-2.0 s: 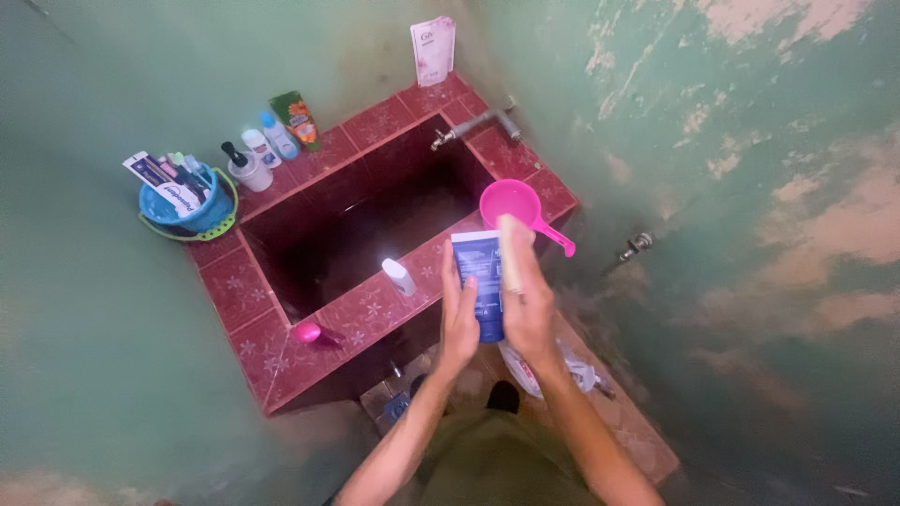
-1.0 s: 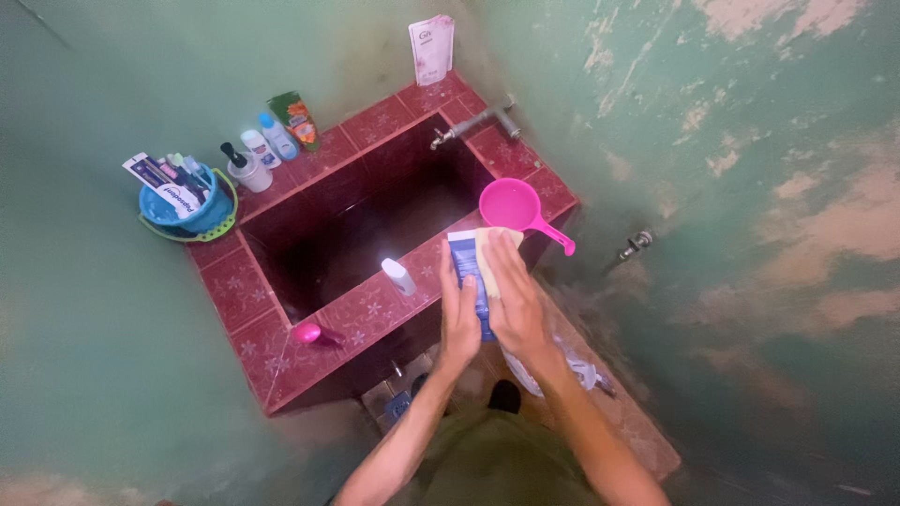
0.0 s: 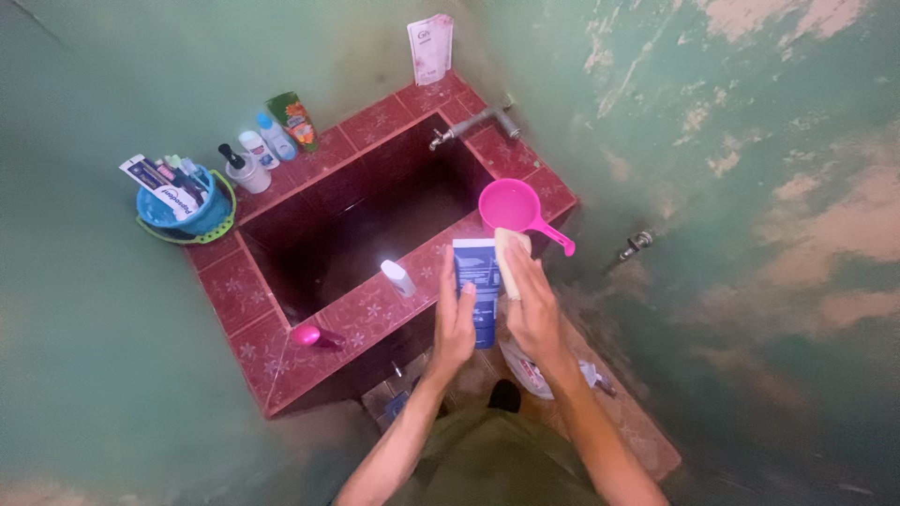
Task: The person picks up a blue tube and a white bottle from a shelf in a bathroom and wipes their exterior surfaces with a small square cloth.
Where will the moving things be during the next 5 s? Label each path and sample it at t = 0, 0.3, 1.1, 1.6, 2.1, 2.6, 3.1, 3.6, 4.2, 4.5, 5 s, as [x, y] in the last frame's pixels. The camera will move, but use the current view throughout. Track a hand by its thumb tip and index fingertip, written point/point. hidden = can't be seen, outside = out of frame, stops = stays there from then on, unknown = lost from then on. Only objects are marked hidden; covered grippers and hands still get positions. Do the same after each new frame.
blue FYNE face wash tube: [480, 288] [484, 280] [467, 264] [489, 285] [484, 274] [474, 253] [475, 253] [484, 279] [473, 273] [478, 277] [484, 279]
small pale yellow square cloth: [509, 260] [516, 257] [494, 299] [521, 251] [526, 250] [491, 295] [492, 300] [504, 242] [496, 260] [501, 255] [505, 251]
left hand: [466, 284]/[448, 247] [466, 274]/[448, 238] [453, 265]/[429, 232] [472, 281]/[454, 244] [468, 269]/[450, 234] [462, 262]/[443, 229] [463, 264]/[444, 230] [471, 273]/[454, 239] stops
right hand: [518, 289]/[510, 245] [511, 275]/[524, 232] [494, 322]/[498, 279] [517, 267]/[528, 229] [526, 271]/[536, 232] [490, 329]/[482, 285] [496, 332]/[486, 290] [509, 263]/[508, 222] [498, 292]/[486, 250] [505, 289]/[494, 243] [514, 275]/[513, 234]

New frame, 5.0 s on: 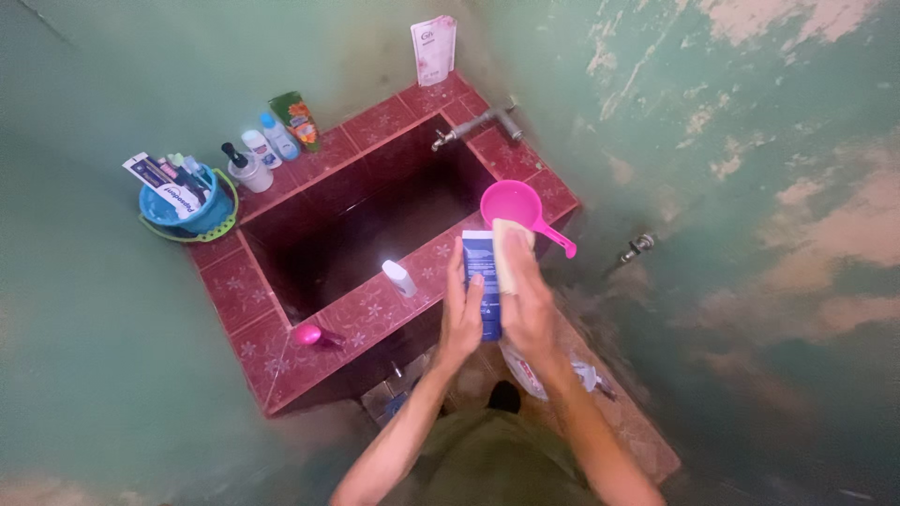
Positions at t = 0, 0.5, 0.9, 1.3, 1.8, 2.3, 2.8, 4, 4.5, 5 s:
blue FYNE face wash tube: [485, 281] [466, 262] [500, 280] [500, 287] [489, 274] [473, 262] [488, 270] [488, 280] [472, 294] [485, 282]
small pale yellow square cloth: [508, 253] [490, 322] [519, 255] [520, 259] [517, 254] [494, 316] [520, 244] [519, 232] [485, 253] [509, 251]
left hand: [474, 276]/[457, 239] [453, 257]/[433, 226] [494, 281]/[492, 253] [503, 289]/[494, 251] [479, 277]/[470, 243] [469, 271]/[448, 234] [492, 278]/[474, 240] [481, 283]/[462, 242] stops
right hand: [516, 278]/[516, 237] [501, 345]/[490, 305] [520, 273]/[528, 237] [516, 279]/[525, 238] [515, 283]/[516, 239] [505, 339]/[491, 304] [512, 268]/[513, 229] [530, 250]/[525, 213] [489, 287]/[472, 247] [523, 288]/[502, 247]

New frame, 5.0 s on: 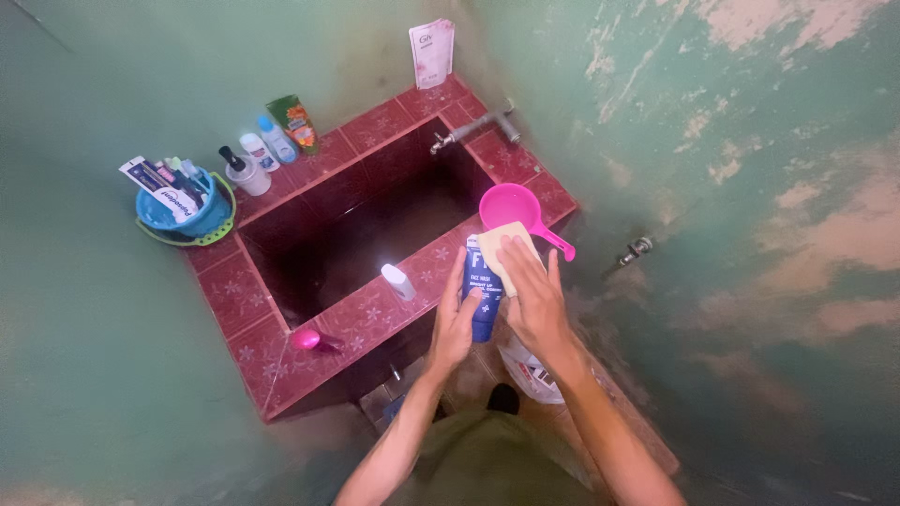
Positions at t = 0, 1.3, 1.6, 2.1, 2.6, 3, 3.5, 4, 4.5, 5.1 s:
blue FYNE face wash tube: [484, 285] [472, 262] [485, 272] [460, 250] [464, 261] [461, 264] [478, 290] [474, 297] [474, 299] [474, 311]
small pale yellow square cloth: [508, 254] [528, 287] [517, 246] [482, 330] [504, 289] [490, 305] [519, 253] [513, 290] [500, 289] [489, 273]
left hand: [477, 292]/[461, 250] [462, 264]/[442, 226] [485, 282]/[471, 241] [451, 260]/[428, 223] [453, 265]/[431, 231] [454, 273]/[430, 241] [469, 295]/[451, 257] [464, 302]/[450, 263] [467, 300]/[453, 262] [472, 304]/[463, 267]
right hand: [522, 290]/[501, 250] [541, 302]/[543, 270] [506, 272]/[504, 232] [485, 362]/[472, 323] [506, 311]/[514, 269] [493, 333]/[491, 294] [520, 276]/[525, 234] [516, 305]/[509, 270] [508, 302]/[497, 264] [495, 302]/[477, 266]

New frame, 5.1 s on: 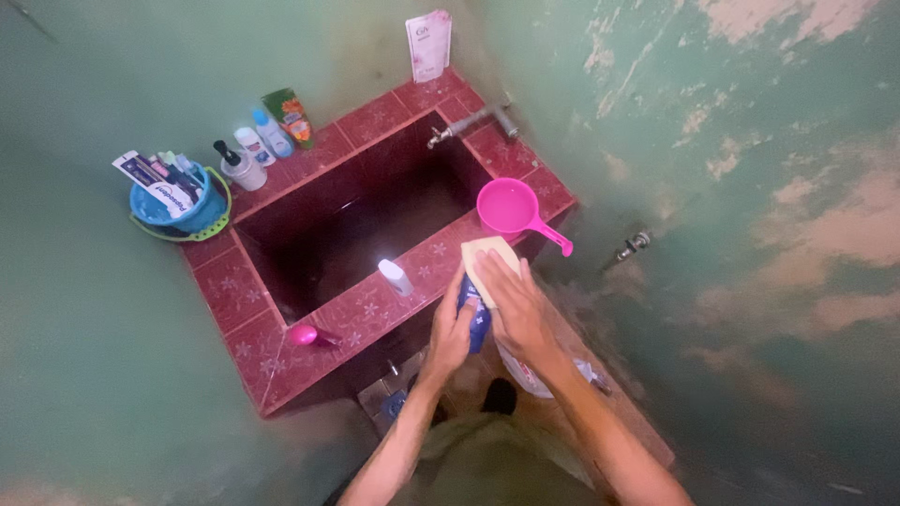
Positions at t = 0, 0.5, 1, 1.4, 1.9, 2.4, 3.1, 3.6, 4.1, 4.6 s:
blue FYNE face wash tube: [474, 305] [480, 286] [481, 288] [476, 278] [468, 264] [486, 267] [492, 305] [504, 271] [517, 262] [520, 246]
small pale yellow square cloth: [489, 267] [539, 247] [503, 256] [533, 256] [488, 281] [519, 237] [490, 252] [458, 242] [496, 255] [513, 297]
left hand: [472, 298]/[462, 261] [472, 289]/[461, 250] [476, 290]/[466, 250] [468, 279]/[453, 242] [464, 269]/[451, 234] [475, 269]/[462, 233] [484, 266]/[465, 246] [459, 252]/[446, 251] [510, 275]/[497, 230] [517, 325]/[514, 280]
right hand: [495, 296]/[477, 260] [542, 277]/[544, 235] [507, 287]/[494, 247] [539, 272]/[544, 237] [489, 309]/[483, 271] [523, 265]/[517, 226] [489, 297]/[505, 263] [496, 293]/[522, 257] [517, 280]/[525, 253] [540, 264]/[547, 241]

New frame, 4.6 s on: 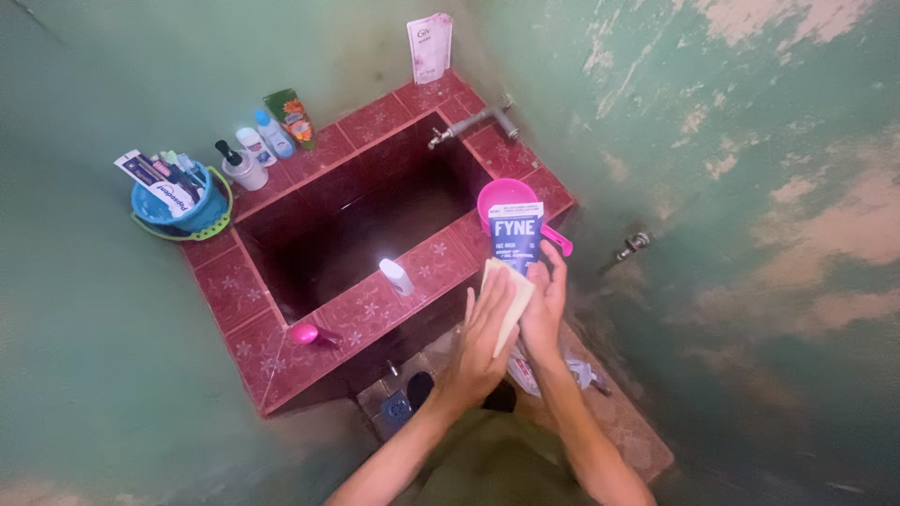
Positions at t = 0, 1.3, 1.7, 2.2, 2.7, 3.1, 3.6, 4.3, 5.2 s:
blue FYNE face wash tube: [515, 249] [500, 260] [507, 255] [510, 249] [498, 266] [520, 254] [495, 257] [499, 247] [490, 238]
small pale yellow square cloth: [508, 299] [478, 253] [485, 292] [498, 284] [469, 252] [482, 293] [465, 270] [489, 289] [461, 290]
left hand: [511, 328]/[509, 283] [487, 261]/[467, 220] [486, 299]/[487, 261] [502, 306]/[497, 262] [476, 260]/[459, 220] [481, 296]/[480, 263] [469, 275]/[465, 242] [484, 305]/[486, 265] [461, 301]/[460, 265]
right hand: [534, 267]/[542, 244] [503, 277]/[515, 249] [515, 269]/[528, 243] [516, 272]/[528, 247] [506, 277]/[520, 251] [532, 262]/[544, 238] [490, 272]/[503, 242] [514, 262]/[515, 238] [494, 248]/[504, 230]

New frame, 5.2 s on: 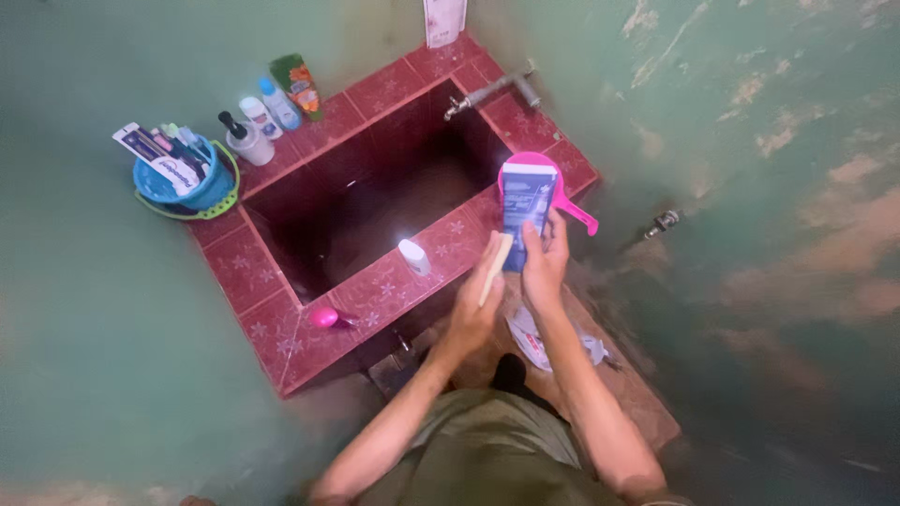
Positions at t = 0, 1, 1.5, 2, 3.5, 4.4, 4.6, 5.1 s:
blue FYNE face wash tube: [525, 214] [512, 229] [506, 227] [483, 216] [379, 120] [338, 99] [329, 81] [308, 74]
small pale yellow square cloth: [495, 267] [471, 232] [451, 230] [451, 230] [451, 230] hidden hidden hidden
left hand: [498, 280]/[497, 242] [468, 224]/[458, 207] [480, 234]/[478, 229] [490, 235]/[478, 217] [371, 148]/[356, 129] [323, 127]/[313, 119] [307, 111]/[293, 112] [295, 101]/[282, 105]
right hand: [529, 224]/[539, 205] [513, 238]/[519, 220] [505, 235]/[513, 218] [499, 236]/[493, 218] [379, 157]/[393, 119] [336, 119]/[346, 96] [325, 102]/[336, 81] [304, 94]/[312, 71]

